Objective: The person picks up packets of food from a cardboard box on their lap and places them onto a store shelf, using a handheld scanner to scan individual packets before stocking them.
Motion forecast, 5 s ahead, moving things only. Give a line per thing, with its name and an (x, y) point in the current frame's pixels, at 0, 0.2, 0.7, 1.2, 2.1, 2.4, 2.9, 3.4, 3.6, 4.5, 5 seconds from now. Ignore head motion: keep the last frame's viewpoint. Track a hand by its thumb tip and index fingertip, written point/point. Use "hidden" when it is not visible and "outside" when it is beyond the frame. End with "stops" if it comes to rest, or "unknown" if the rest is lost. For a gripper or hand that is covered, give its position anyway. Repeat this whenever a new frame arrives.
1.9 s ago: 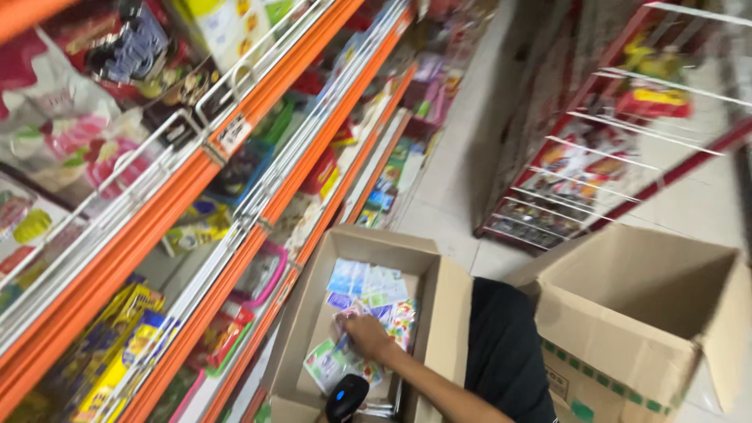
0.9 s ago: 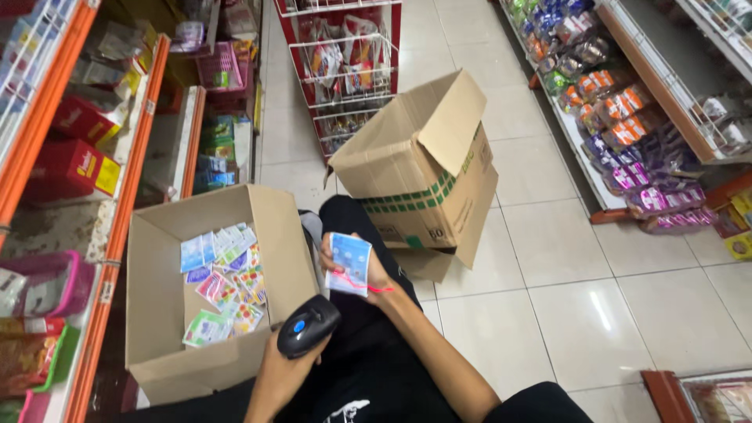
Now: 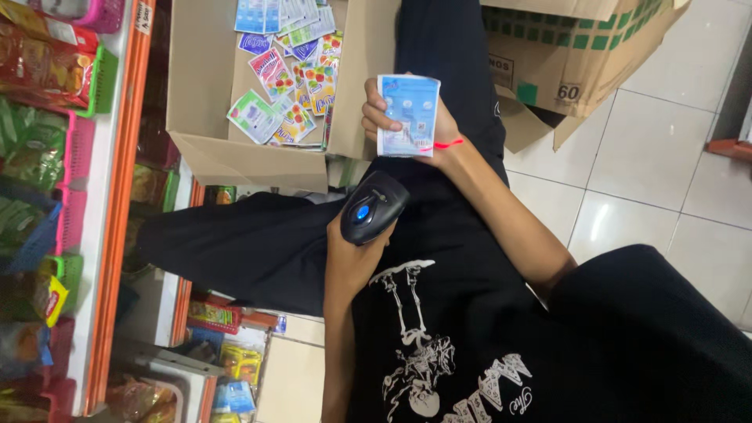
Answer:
black handheld barcode scanner: (372, 208) (370, 210) (368, 208) (343, 218) (287, 194) (276, 196) (274, 200) (268, 204) (266, 209) (238, 239) (65, 369)
blue Nutrijell packets: (407, 115) (408, 126) (399, 135) (367, 151) (338, 184) (329, 189) (333, 195) (336, 184) (332, 189) (274, 197) (150, 323)
left hand: (396, 218)/(387, 215) (392, 219)/(383, 210) (379, 222)/(361, 188) (356, 210)/(334, 188) (327, 190)/(299, 179) (318, 193)/(296, 183) (313, 194)/(300, 189) (309, 193)/(299, 188) (304, 196)/(295, 189) (288, 228)/(263, 215) (139, 344)/(108, 333)
right hand: (402, 73)/(389, 112) (402, 81)/(392, 119) (406, 87)/(393, 123) (378, 113)/(369, 138) (346, 180)/(337, 168) (339, 181)/(328, 173) (335, 171)/(333, 167) (341, 161)/(336, 155) (344, 164)/(338, 159) (319, 217)/(284, 213) (200, 272)/(135, 283)

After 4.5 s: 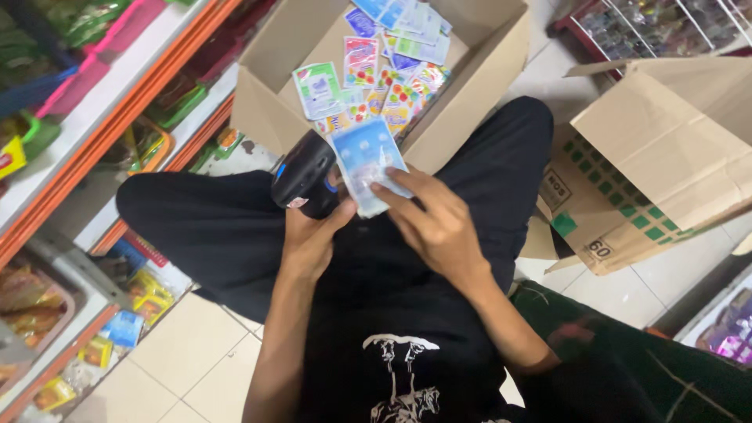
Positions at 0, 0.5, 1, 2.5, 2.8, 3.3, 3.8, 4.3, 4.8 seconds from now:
black handheld barcode scanner: (305, 175) (86, 173) hidden (275, 119) (340, 118) (303, 143) (300, 160) (301, 136) (315, 131)
blue Nutrijell packets: (369, 166) (204, 190) hidden hidden hidden hidden hidden hidden hidden
blue Nutrijell packets: (378, 8) (378, 8) (378, 8) (378, 8) (378, 8) outside (357, 20) (377, 28) (376, 57)
left hand: (356, 197)/(338, 171) (184, 202)/(150, 171) unknown
right hand: (393, 207)/(378, 185) (279, 180)/(235, 148) unknown

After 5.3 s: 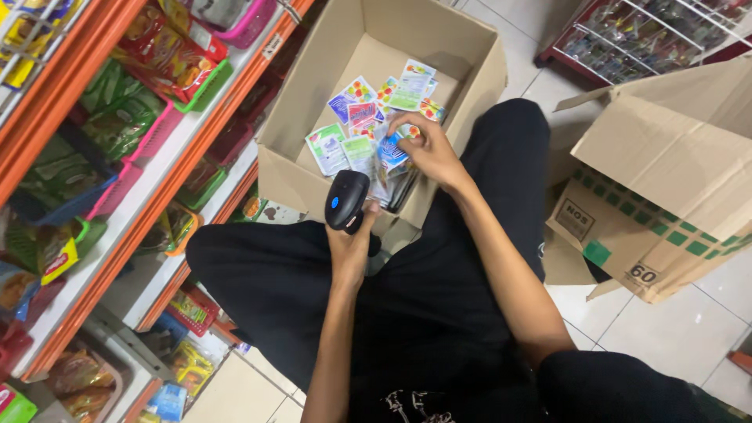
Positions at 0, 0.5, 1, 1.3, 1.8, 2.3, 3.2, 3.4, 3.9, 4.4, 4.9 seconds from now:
black handheld barcode scanner: (345, 200) (317, 155) (332, 106) (367, 145) (359, 162) (338, 185) (380, 202) (358, 221) (295, 266) outside outside
blue Nutrijell packets: (395, 149) (378, 140) (360, 145) (368, 179) (390, 158) (392, 120) (377, 128) (346, 157) (286, 195) (154, 220) outside
left hand: (378, 204)/(369, 194) (357, 157)/(342, 151) (346, 139)/(334, 99) (343, 167)/(350, 117) (342, 177)/(354, 142) (368, 201)/(353, 186) (384, 207)/(371, 184) (339, 216)/(336, 200) (274, 279)/(270, 252) (17, 351)/outside outside
right hand: (400, 144)/(394, 132) (410, 131)/(399, 127) (368, 166)/(363, 141) (365, 179)/(362, 142) (383, 169)/(375, 153) (410, 154)/(424, 113) (399, 131)/(386, 111) (362, 170)/(357, 133) (322, 210)/(305, 184) (120, 248)/(98, 212) unknown

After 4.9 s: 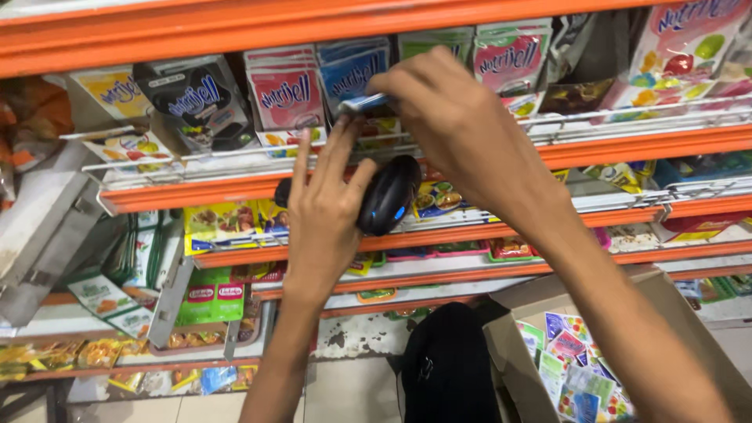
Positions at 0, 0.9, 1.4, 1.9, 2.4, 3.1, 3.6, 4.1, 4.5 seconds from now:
black handheld barcode scanner: (389, 195) (381, 203) (503, 329) (557, 342) (554, 312) (510, 316) (593, 361) outside outside
blue Nutrijell packets: (367, 103) (365, 98) (327, 67) hidden hidden hidden hidden hidden hidden
blue Nutrijell packet: (586, 407) hidden hidden hidden hidden (634, 366) (717, 413) outside outside
left hand: (353, 186)/(368, 160) (356, 202)/(367, 172) (504, 340)/(500, 303) (558, 361)/(560, 333) (575, 337)/(573, 333) (530, 341)/(531, 338) (603, 386)/(609, 370) outside/(634, 410) outside/(645, 413)
right hand: (410, 107)/(388, 70) (362, 115)/(362, 72) (542, 334)/(543, 298) (611, 360)/(628, 340) (622, 367)/(655, 344) (644, 386)/(654, 377) (728, 416)/(739, 399) outside outside

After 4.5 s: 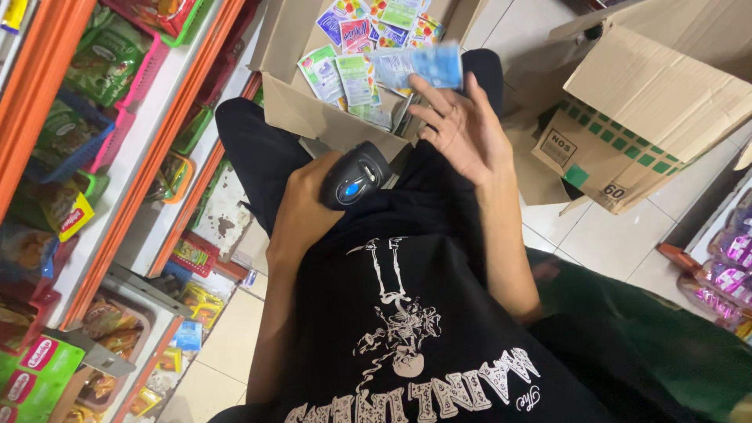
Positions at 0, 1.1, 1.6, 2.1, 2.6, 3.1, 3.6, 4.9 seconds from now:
black handheld barcode scanner: (354, 176) (367, 187) (358, 181) (354, 160) (343, 155) (301, 154) (166, 299) outside
blue Nutrijell packet: (418, 67) (385, 126) (394, 154) (389, 159) (384, 179) (343, 162) (248, 264) outside
left hand: (352, 188)/(348, 158) (366, 172)/(359, 164) (353, 179)/(353, 156) (355, 173)/(352, 144) (357, 170)/(352, 155) (331, 168)/(320, 151) (208, 307)/(178, 287) outside
right hand: (465, 83)/(436, 97) (421, 134)/(433, 156) (407, 144)/(400, 171) (415, 142)/(402, 161) (437, 136)/(419, 143) (362, 187)/(360, 135) (271, 249)/(252, 231) outside

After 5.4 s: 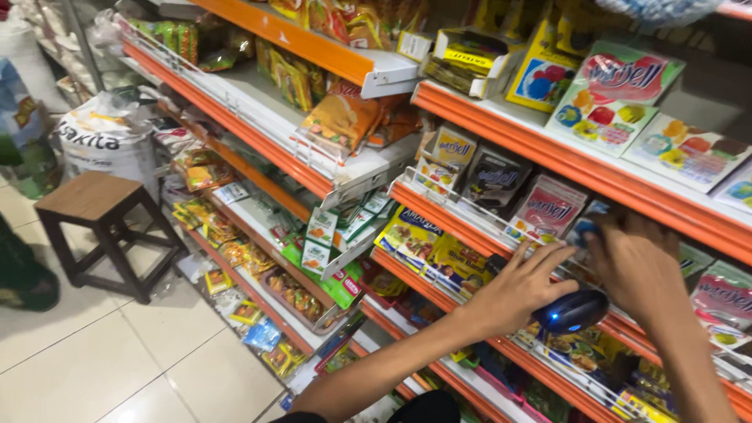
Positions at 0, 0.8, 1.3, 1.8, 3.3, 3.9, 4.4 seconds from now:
black handheld barcode scanner: (571, 313) outside outside outside outside outside outside
left hand: (533, 306)/(577, 286) outside outside outside outside outside outside
right hand: (591, 241)/(601, 216) outside outside outside outside outside outside

